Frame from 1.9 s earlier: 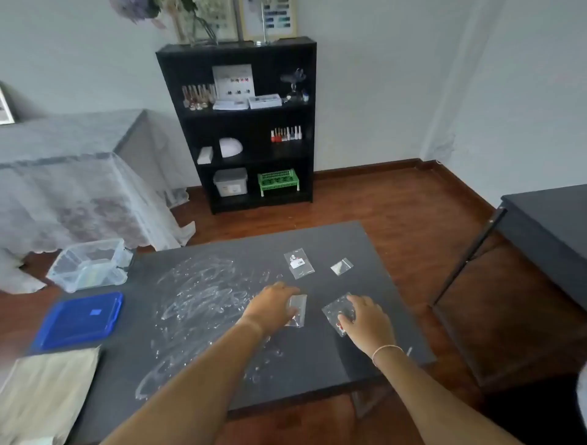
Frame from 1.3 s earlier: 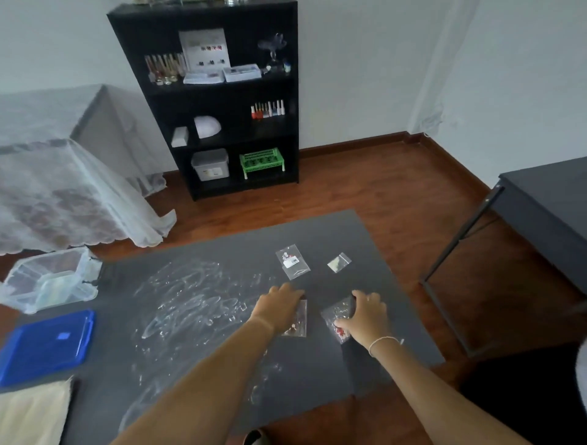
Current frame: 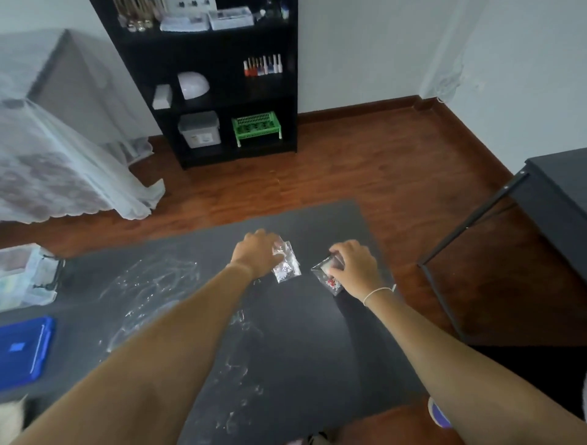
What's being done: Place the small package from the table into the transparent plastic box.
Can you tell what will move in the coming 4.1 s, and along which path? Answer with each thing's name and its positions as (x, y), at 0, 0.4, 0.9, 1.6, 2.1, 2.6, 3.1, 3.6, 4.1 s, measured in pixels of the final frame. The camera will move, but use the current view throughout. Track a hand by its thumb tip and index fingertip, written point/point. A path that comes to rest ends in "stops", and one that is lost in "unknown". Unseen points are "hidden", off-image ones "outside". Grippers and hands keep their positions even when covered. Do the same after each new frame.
small clear plastic packet: (285, 264) (290, 267) (285, 274) (186, 254) outside outside hidden hidden hidden
small clear packet with red pieces: (328, 274) (328, 274) (327, 270) (242, 238) (60, 255) outside outside outside outside
small clear packet with white label: hidden (288, 262) (286, 274) (185, 253) outside outside hidden hidden hidden
tiny clear zip packet: hidden (333, 266) (327, 263) (238, 231) (54, 249) outside hidden hidden hidden
left hand: (281, 254)/(280, 247) (286, 259)/(276, 243) (275, 261)/(275, 260) (169, 251)/(167, 245) outside outside outside outside outside
right hand: (335, 267)/(332, 253) (337, 266)/(336, 246) (338, 262)/(329, 258) (246, 229)/(246, 229) (62, 247)/(61, 245) outside outside outside outside

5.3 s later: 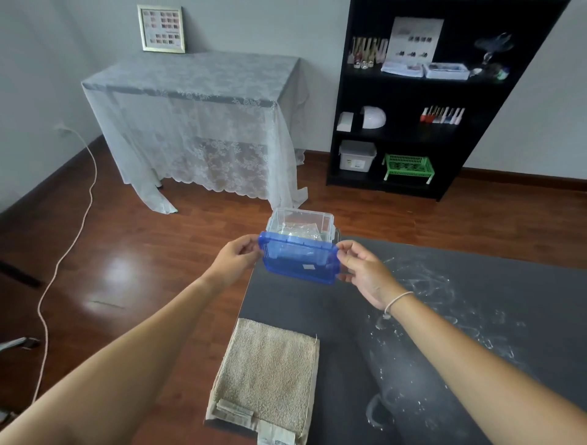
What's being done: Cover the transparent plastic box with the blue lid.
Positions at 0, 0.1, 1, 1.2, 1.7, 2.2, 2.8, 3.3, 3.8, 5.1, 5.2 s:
blue lid: (299, 257) (301, 249) (302, 220) (301, 224) (301, 229) (304, 232) (306, 232) stops
transparent plastic box: (301, 229) (301, 229) (301, 229) (301, 229) (299, 244) (303, 247) (307, 249) stops
left hand: (262, 251)/(272, 244) (265, 240)/(272, 237) (269, 210)/(278, 205) (269, 214)/(275, 210) (268, 219)/(271, 215) (271, 230)/(266, 233) (286, 246)/(289, 250) (290, 249)/(272, 246) (288, 247)/(273, 237) (281, 242)/(270, 230) (280, 243)/(269, 230)
right hand: (335, 255)/(334, 253) (339, 241)/(337, 241) (335, 223)/(337, 211) (333, 224)/(336, 215) (327, 234)/(335, 221) (333, 234)/(341, 225) (337, 241)/(335, 249) (344, 246)/(351, 241) (341, 249)/(349, 236) (334, 250)/(343, 238) (335, 252)/(343, 239)

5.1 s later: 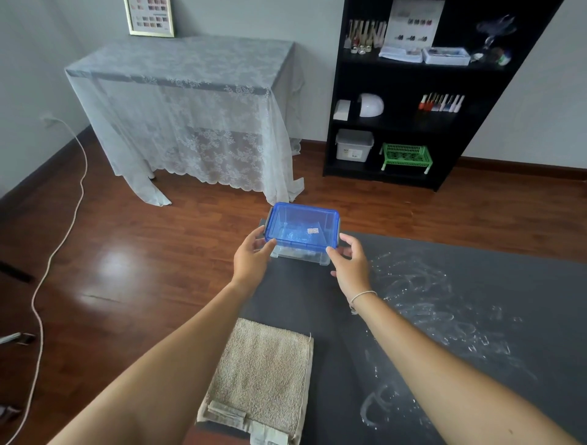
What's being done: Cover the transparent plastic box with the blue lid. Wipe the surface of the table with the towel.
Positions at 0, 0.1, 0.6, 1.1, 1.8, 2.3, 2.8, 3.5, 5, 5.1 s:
beige folded towel: (262, 378) (262, 378) (262, 378) (261, 376) (353, 307) (513, 347) (488, 352) (384, 345) (461, 276) (432, 269)
left hand: (273, 238)/(262, 226) (272, 240)/(261, 226) (267, 268)/(260, 252) (255, 335)/(257, 324) (345, 289)/(350, 291) (504, 308)/(518, 308) (359, 322)/(351, 301) (320, 322)/(313, 300) stops
right hand: (328, 247)/(337, 235) (328, 249)/(337, 235) (308, 294)/(314, 281) (294, 343)/(302, 334) (404, 308)/(408, 306) outside (495, 344)/(534, 341) (389, 367)/(367, 336) (442, 258)/(449, 243) (408, 254)/(414, 238)

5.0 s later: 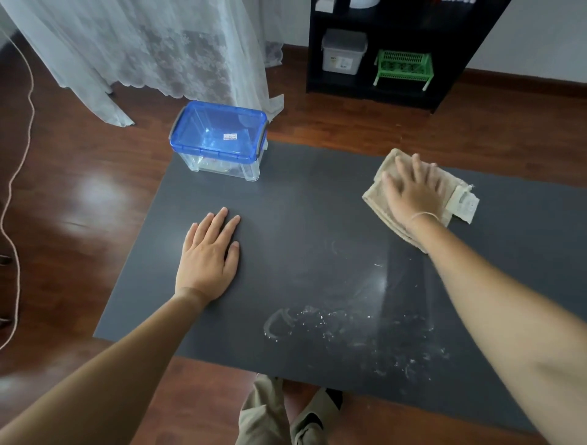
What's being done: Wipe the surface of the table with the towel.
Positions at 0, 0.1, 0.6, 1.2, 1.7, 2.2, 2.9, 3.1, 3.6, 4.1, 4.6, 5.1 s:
beige folded towel: (415, 198) (385, 190) (397, 224) (256, 313) (241, 324) (313, 337) (519, 332) (371, 347) (420, 262) (419, 209) (430, 286) (496, 350)
left hand: (234, 242)/(234, 217) (233, 241)/(234, 217) (231, 242)/(235, 217) (174, 279)/(177, 248) (171, 278)/(177, 247) (222, 272)/(228, 244) (294, 261)/(301, 232) (323, 248)/(329, 220) (344, 233)/(344, 204) (340, 232)/(341, 204) (342, 231)/(341, 203) (371, 250)/(371, 222)
right hand: (388, 175)/(403, 159) (350, 170)/(363, 152) (359, 209)/(378, 186) (214, 329)/(220, 287) (206, 345)/(206, 303) (277, 362)/(273, 316) (484, 303)/(508, 285) (338, 366)/(328, 325) (390, 276)/(379, 248) (394, 219)/(384, 196) (408, 309)/(391, 278) (462, 359)/(457, 316)

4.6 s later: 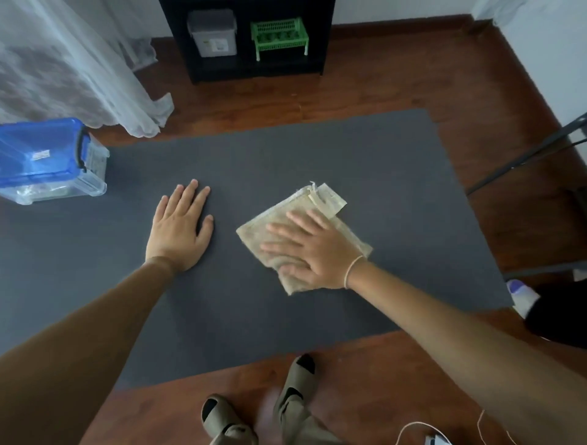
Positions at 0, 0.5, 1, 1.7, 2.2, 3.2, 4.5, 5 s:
beige folded towel: (301, 239) (366, 273) (428, 285) (434, 255) (428, 215) (436, 172) (196, 310) (224, 172)
left hand: (208, 216)/(204, 188) (236, 224)/(235, 197) (281, 246)/(283, 217) (278, 247)/(280, 220) (286, 230)/(286, 205) (283, 229)/(285, 203) (51, 306)/(46, 272) (41, 310)/(40, 274)
right hand: (285, 267)/(267, 244) (341, 293)/(331, 257) (403, 290)/(396, 256) (409, 239)/(432, 214) (403, 197)/(424, 175) (429, 156)/(437, 141) (166, 326)/(162, 289) (190, 168)/(200, 144)

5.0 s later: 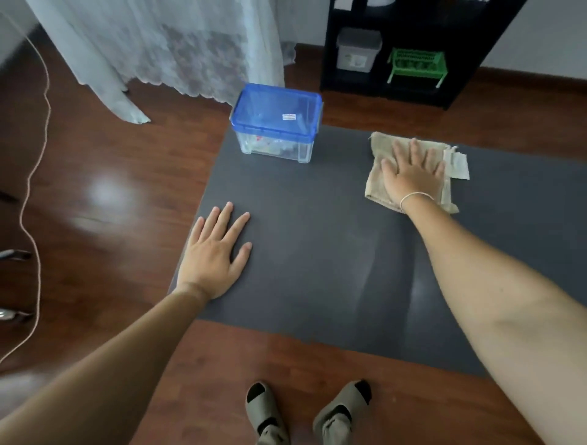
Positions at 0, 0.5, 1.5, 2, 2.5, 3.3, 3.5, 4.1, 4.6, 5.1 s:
beige folded towel: (411, 173) (404, 185) (333, 261) (301, 275) (298, 277) (259, 207) (238, 223) (237, 290) (232, 272) (229, 274)
left hand: (246, 243)/(244, 213) (247, 242)/(243, 211) (246, 241)/(244, 211) (222, 251)/(224, 222) (320, 274)/(316, 237) (285, 210)/(279, 177) (264, 228)/(259, 191) (265, 298)/(264, 253) (259, 276)/(260, 234) (294, 262)/(291, 224)
right hand: (384, 161)/(393, 143) (382, 177)/(382, 155) (311, 261)/(306, 233) (276, 272)/(274, 243) (371, 248)/(370, 227) (362, 252)/(368, 228) (362, 251)/(369, 227) (363, 252)/(369, 228) (366, 265)/(367, 239) (444, 271)/(448, 244)

